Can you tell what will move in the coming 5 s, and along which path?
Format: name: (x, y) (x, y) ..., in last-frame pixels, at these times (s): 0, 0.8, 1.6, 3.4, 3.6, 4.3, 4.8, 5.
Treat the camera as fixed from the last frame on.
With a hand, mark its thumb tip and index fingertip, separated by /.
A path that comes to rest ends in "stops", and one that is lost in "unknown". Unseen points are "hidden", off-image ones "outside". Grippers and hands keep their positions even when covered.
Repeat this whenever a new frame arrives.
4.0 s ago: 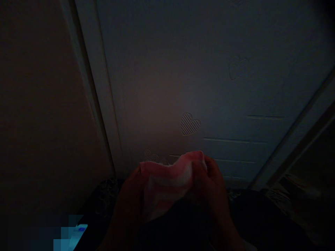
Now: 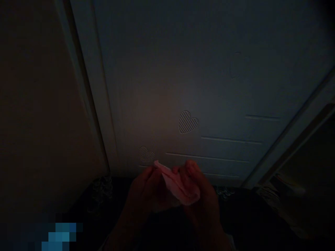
pink and white striped cloth: (177, 185) (171, 202) (162, 211) (170, 202) (168, 203) (176, 184) (161, 181) (164, 176)
small clear glass: hidden hidden hidden (153, 183) (152, 178) (157, 172) (160, 168) (163, 168)
left hand: (161, 167)/(165, 178) (158, 170)/(159, 186) (159, 172)/(161, 187) (144, 181)/(140, 189) (142, 178)/(141, 187) (146, 170)/(148, 180) unknown
right hand: (190, 163)/(191, 181) (173, 172)/(174, 172) (153, 192)/(157, 189) (165, 176)/(165, 189) (167, 181)/(163, 178) (182, 163)/(182, 157) (169, 172)/(163, 162) (164, 176)/(160, 164)

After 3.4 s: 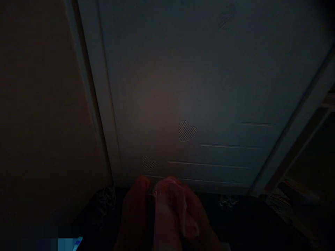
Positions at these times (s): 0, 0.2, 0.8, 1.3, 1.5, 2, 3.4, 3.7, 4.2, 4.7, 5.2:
pink and white striped cloth: (172, 209) (170, 211) (177, 192) (163, 189) (166, 185) (165, 186) (173, 197) (166, 205) (165, 199) (165, 203) (167, 214)
small clear glass: (156, 191) (154, 187) (159, 180) (162, 176) (165, 177) (173, 178) (167, 196) (159, 187) (155, 183) (155, 187) (158, 188)
left hand: (147, 189)/(144, 197) (145, 186)/(144, 196) (149, 178)/(151, 188) unknown
right hand: (166, 184)/(167, 197) (168, 189)/(164, 186) (182, 171)/(182, 165) (170, 180)/(164, 170) (165, 183)/(162, 172) (166, 185)/(169, 173) (164, 196)/(158, 188) (163, 194)/(160, 190) (174, 183)/(164, 187) (168, 181)/(159, 189) (165, 198)/(166, 193)

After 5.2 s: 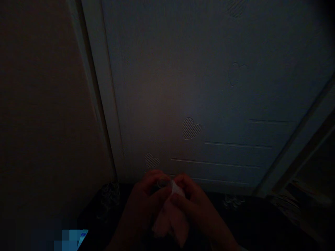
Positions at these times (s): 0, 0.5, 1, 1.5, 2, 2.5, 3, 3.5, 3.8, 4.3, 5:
pink and white striped cloth: (172, 213) (176, 209) (172, 175) (176, 172) (177, 182) (174, 177) (177, 178) (177, 175) (184, 188) (185, 186) (178, 201)
small clear glass: (162, 186) (167, 185) (181, 196) (181, 193) (164, 184) (170, 185) (171, 188) (176, 195) (177, 198) (178, 201) (169, 187)
left hand: (167, 189)/(171, 187) (170, 184)/(166, 184) (181, 195)/(182, 187) (178, 195)/(181, 187) (168, 185)/(167, 175) (171, 192)/(171, 178) (168, 190)/(172, 179) (173, 195)/(179, 185) (177, 197)/(181, 188) (178, 198)/(182, 188) (174, 192)/(167, 182)
right hand: (169, 197)/(170, 191) (168, 196)/(171, 191) (173, 188)/(176, 179) (181, 182)/(182, 175) (172, 187)/(166, 179) (177, 183)/(174, 167) (184, 182)/(180, 167) (187, 172)/(172, 171) (189, 172)/(175, 182) (186, 174)/(181, 192) (177, 173)/(172, 190)

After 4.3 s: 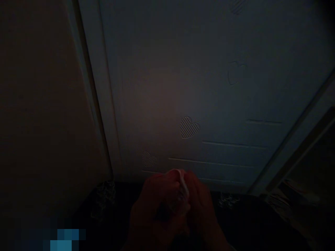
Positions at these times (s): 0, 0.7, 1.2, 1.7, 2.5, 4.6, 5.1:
pink and white striped cloth: (182, 185) (174, 200) (180, 193) (181, 194) (182, 201) hidden hidden
small clear glass: (174, 201) (165, 187) (171, 183) (166, 189) (173, 188) (181, 186) (194, 175)
left hand: (174, 198)/(178, 187) (170, 191)/(164, 181) (162, 176)/(166, 169) (172, 190)/(174, 185) (171, 193)/(168, 184) (171, 196)/(176, 188) (185, 192)/(191, 185)
right hand: (183, 173)/(178, 192) (174, 172)/(168, 189) (188, 169)/(183, 185) (185, 170)/(172, 175) (187, 171)/(175, 181) unknown

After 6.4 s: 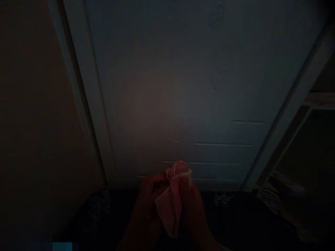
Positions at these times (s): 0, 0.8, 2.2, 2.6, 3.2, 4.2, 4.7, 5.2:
pink and white striped cloth: (174, 197) (167, 196) hidden (158, 213) (154, 205) (152, 212) (153, 215) (158, 210)
small clear glass: (171, 175) (154, 195) (162, 210) (153, 197) (140, 185) (140, 186) (141, 185) (145, 184)
left hand: (167, 193)/(170, 187) (162, 193)/(158, 186) (170, 218)/(171, 200) (160, 199)/(160, 193) (149, 180)/(147, 176) (140, 174)/(145, 174) (139, 172)/(144, 174) (147, 174)/(146, 168)
right hand: (181, 176)/(170, 176) (154, 194)/(154, 201) unknown

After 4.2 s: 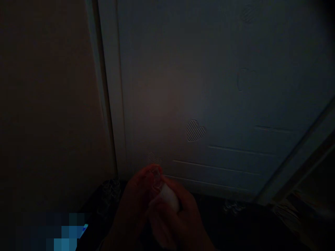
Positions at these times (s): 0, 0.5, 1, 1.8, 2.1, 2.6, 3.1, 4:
pink and white striped cloth: (166, 208) (166, 211) (170, 206) (189, 193) (182, 197) (182, 195) (187, 191) (195, 190)
small clear glass: (155, 181) (156, 180) (159, 179) (161, 179) (169, 177) (170, 180) (172, 182) (178, 189)
left hand: (157, 169)/(160, 170) (155, 168)/(158, 170) (161, 170)/(160, 165) (167, 180)/(158, 168) (174, 186)/(170, 171) (170, 184)/(172, 176) (170, 184)/(176, 174) (179, 196)/(182, 187)
right hand: (153, 203)/(151, 182) (159, 211)/(158, 189) (171, 204)/(161, 194) (186, 180)/(177, 175) (179, 181)/(166, 178) (180, 182)/(170, 172) (189, 176)/(177, 166) (196, 174)/(190, 170)

